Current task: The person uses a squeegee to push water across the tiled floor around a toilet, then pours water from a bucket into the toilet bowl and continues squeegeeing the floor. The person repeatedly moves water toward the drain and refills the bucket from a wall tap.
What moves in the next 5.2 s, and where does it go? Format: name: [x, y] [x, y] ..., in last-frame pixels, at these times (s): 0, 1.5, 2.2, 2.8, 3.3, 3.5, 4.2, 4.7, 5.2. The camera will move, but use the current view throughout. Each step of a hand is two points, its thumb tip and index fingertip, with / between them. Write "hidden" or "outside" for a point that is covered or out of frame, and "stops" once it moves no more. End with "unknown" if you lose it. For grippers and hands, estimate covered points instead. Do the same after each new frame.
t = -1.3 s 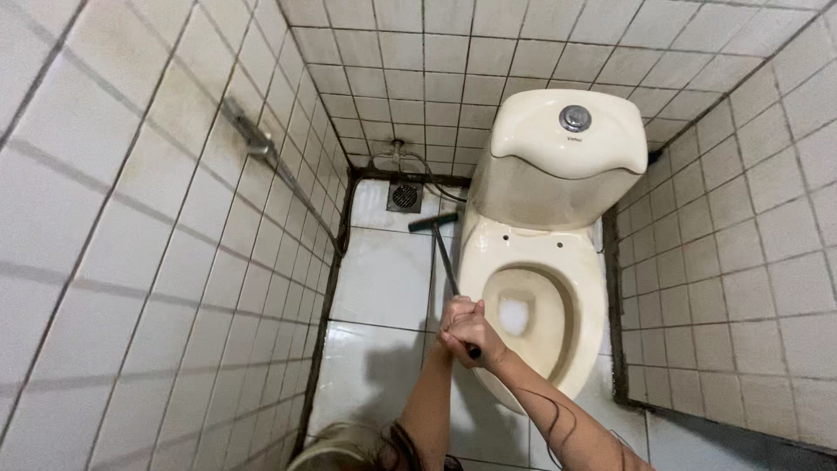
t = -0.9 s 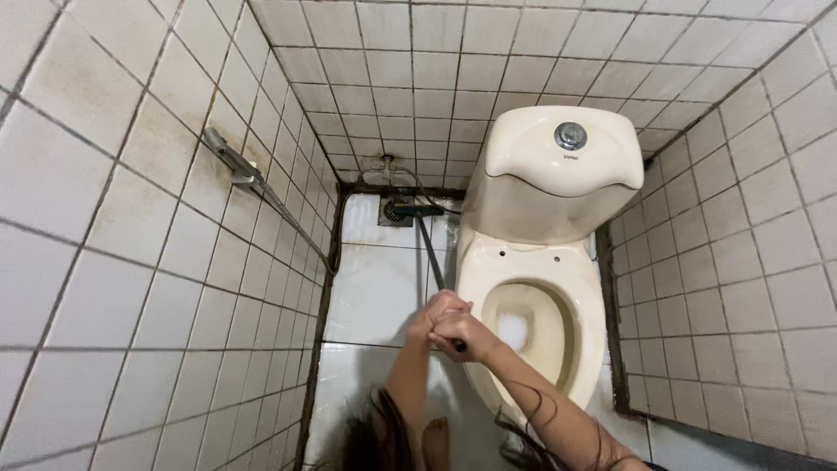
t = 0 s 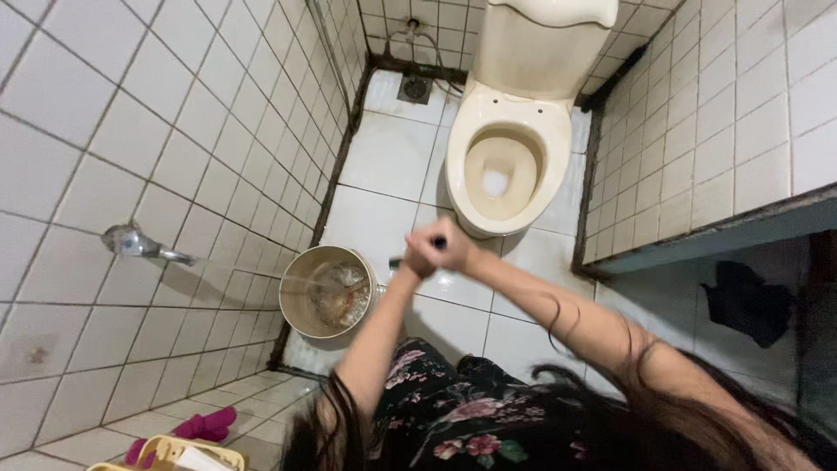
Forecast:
long-handled green floor squeegee: [416, 255] [415, 61] [454, 272] [449, 190] [423, 139] [409, 112] [431, 79] [429, 84] [449, 170]
left hand: [452, 241]/[448, 245] [451, 110]/[446, 118] [453, 205]/[448, 192] [479, 198]/[476, 199] [441, 149]/[438, 152] [432, 136]/[430, 139] [445, 112]/[443, 113] [445, 106]/[448, 110] [475, 189]/[472, 190]
right hand: [409, 241]/[420, 252] [415, 109]/[429, 114] [442, 190]/[461, 205] [452, 207]/[463, 213] [391, 135]/[411, 143] [379, 103]/[402, 115] [416, 148]/[427, 150] [409, 106]/[426, 108] [438, 193]/[452, 204]

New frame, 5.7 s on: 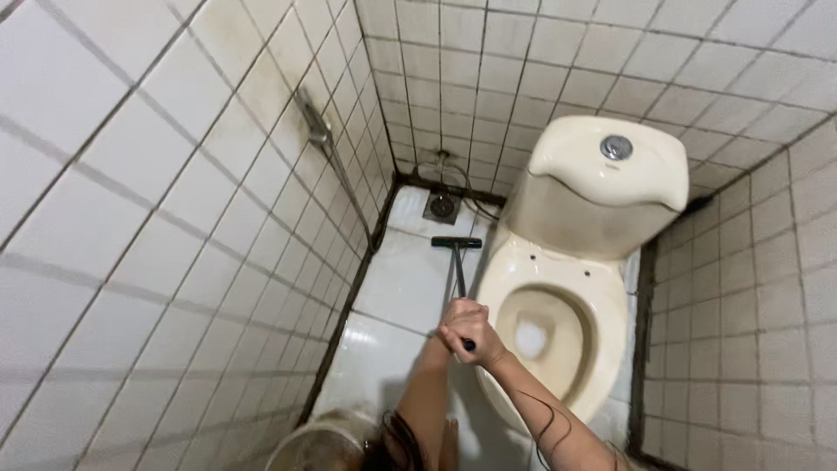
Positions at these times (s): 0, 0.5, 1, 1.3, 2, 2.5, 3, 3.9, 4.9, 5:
long-handled green floor squeegee: [459, 272] [441, 232] [458, 440] [470, 430] [431, 241] [423, 293] [478, 464] [462, 227] [469, 414] outside
left hand: [486, 312]/[481, 313] [463, 304]/[464, 298] [500, 424]/[493, 431] [510, 446]/[498, 459] [461, 305]/[451, 308] [465, 303]/[460, 301] [506, 464]/[500, 467] [501, 280]/[488, 291] [511, 415]/[502, 417] [516, 467]/[509, 469]
right hand: [444, 328]/[452, 343] [425, 315]/[445, 321] outside outside [425, 326]/[433, 334] [437, 322]/[455, 328] outside [467, 291]/[471, 303] outside outside

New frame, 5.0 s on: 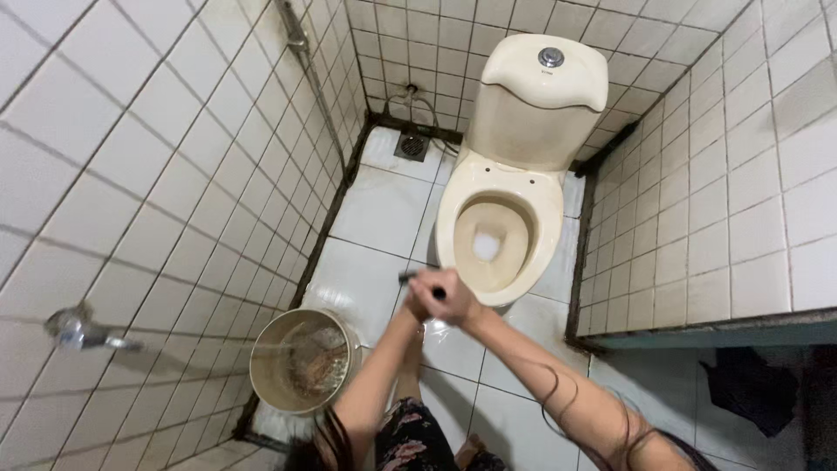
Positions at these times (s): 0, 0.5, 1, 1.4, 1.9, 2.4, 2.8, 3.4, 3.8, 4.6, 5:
long-handled green floor squeegee: [416, 280] [419, 240] [421, 143] [409, 127] [401, 196] [396, 416] [438, 325] [352, 265] [324, 208] [396, 212] [418, 266]
left hand: [456, 285]/[451, 289] [451, 275]/[444, 280] [450, 191]/[440, 198] [443, 186]/[434, 189] [431, 199]/[432, 195] [438, 331]/[436, 328] [484, 279]/[479, 280] [400, 252]/[396, 250] [388, 188]/[387, 191] [429, 228]/[425, 231] [458, 291]/[456, 298]
right hand: [414, 282]/[420, 296] [407, 292]/[408, 299] [411, 195]/[419, 204] [405, 190]/[415, 194] [392, 208]/[401, 212] [424, 321]/[440, 334] [476, 266]/[486, 281] [392, 276]/[411, 272] [370, 186]/[383, 196] [396, 226]/[396, 232] [422, 302]/[428, 313]

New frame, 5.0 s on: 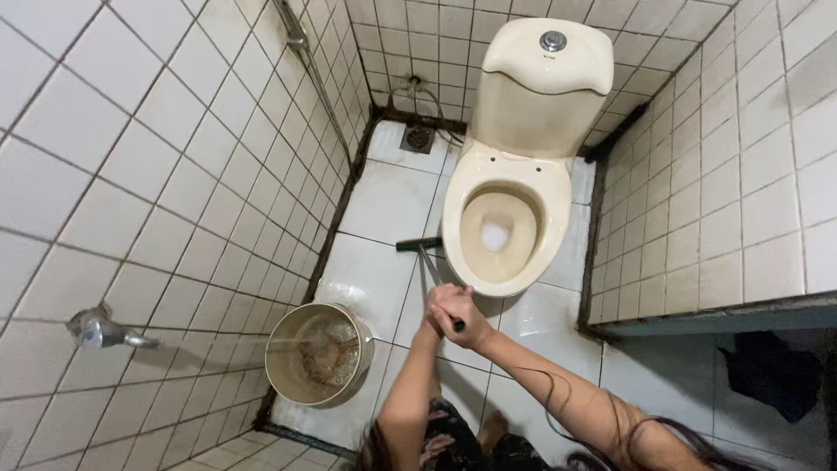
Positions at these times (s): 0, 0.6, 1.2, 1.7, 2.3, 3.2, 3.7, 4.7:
long-handled green floor squeegee: [430, 267] [425, 171] [414, 128] [433, 231] [443, 150] [430, 170] [426, 288] [420, 127]
left hand: [471, 290]/[469, 297] [450, 221]/[449, 218] [443, 168]/[441, 169] [456, 250]/[452, 264] [467, 189]/[459, 201] [449, 200]/[442, 203] [448, 307]/[449, 307] [439, 161]/[433, 162]
right hand: [434, 303]/[440, 313] [411, 212]/[417, 226] [407, 163]/[410, 171] [409, 266]/[421, 276] [431, 196]/[440, 207] [406, 179]/[413, 189] [411, 313]/[425, 323] [403, 170]/[413, 180]

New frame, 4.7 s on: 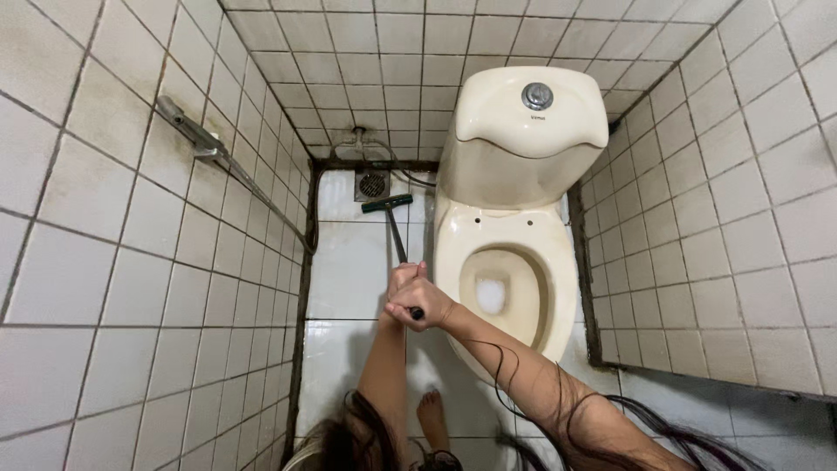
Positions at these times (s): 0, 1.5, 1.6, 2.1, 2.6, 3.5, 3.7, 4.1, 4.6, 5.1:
long-handled green floor squeegee: [396, 238] [365, 263] [352, 247] [349, 222] [386, 263] [428, 322] [411, 300] [374, 305] [300, 240] [318, 217]
left hand: [426, 269]/[420, 273] [402, 287]/[398, 291] [387, 266]/[382, 274] [400, 249]/[390, 261] [451, 295]/[445, 295] [497, 415]/[495, 409] [442, 368]/[437, 358] [325, 283]/[311, 265] [232, 186]/[221, 183] [284, 309]/[265, 300]
right hand: [392, 307]/[407, 314] [373, 339]/[395, 341] [356, 314]/[376, 317] [372, 286]/[390, 288] [428, 316]/[439, 324] outside [413, 421]/[429, 421] [253, 311]/[260, 290] [283, 241]/[268, 211] [355, 297]/[344, 266]

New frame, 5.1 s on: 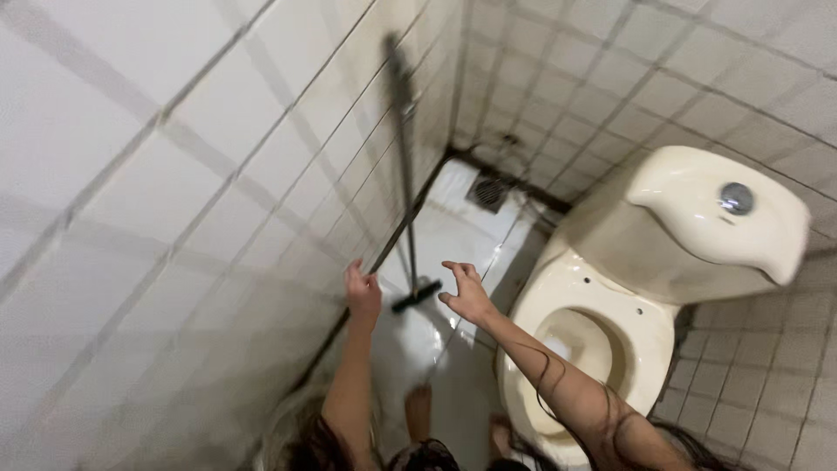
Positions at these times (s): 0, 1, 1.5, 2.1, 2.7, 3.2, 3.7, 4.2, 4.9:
translucent orange water dipper: hidden [313, 436] [313, 433] [315, 426] [422, 318] [623, 202] [814, 96] outside [748, 136]
left hand: [372, 275]/[361, 257] outside/[325, 462] [331, 458]/[335, 451] [388, 446]/[393, 444] [452, 347]/[451, 335] [544, 258]/[549, 266] [682, 163]/[716, 175] [698, 182]/[725, 192] [622, 232]/[619, 218]
right hand: [442, 299]/[446, 265] [348, 444]/[346, 422] [343, 450]/[351, 437] [374, 427]/[384, 421] [436, 351]/[438, 346] [553, 252]/[549, 269] [673, 188]/[656, 199] [715, 171]/[702, 182] [674, 220]/[675, 237]

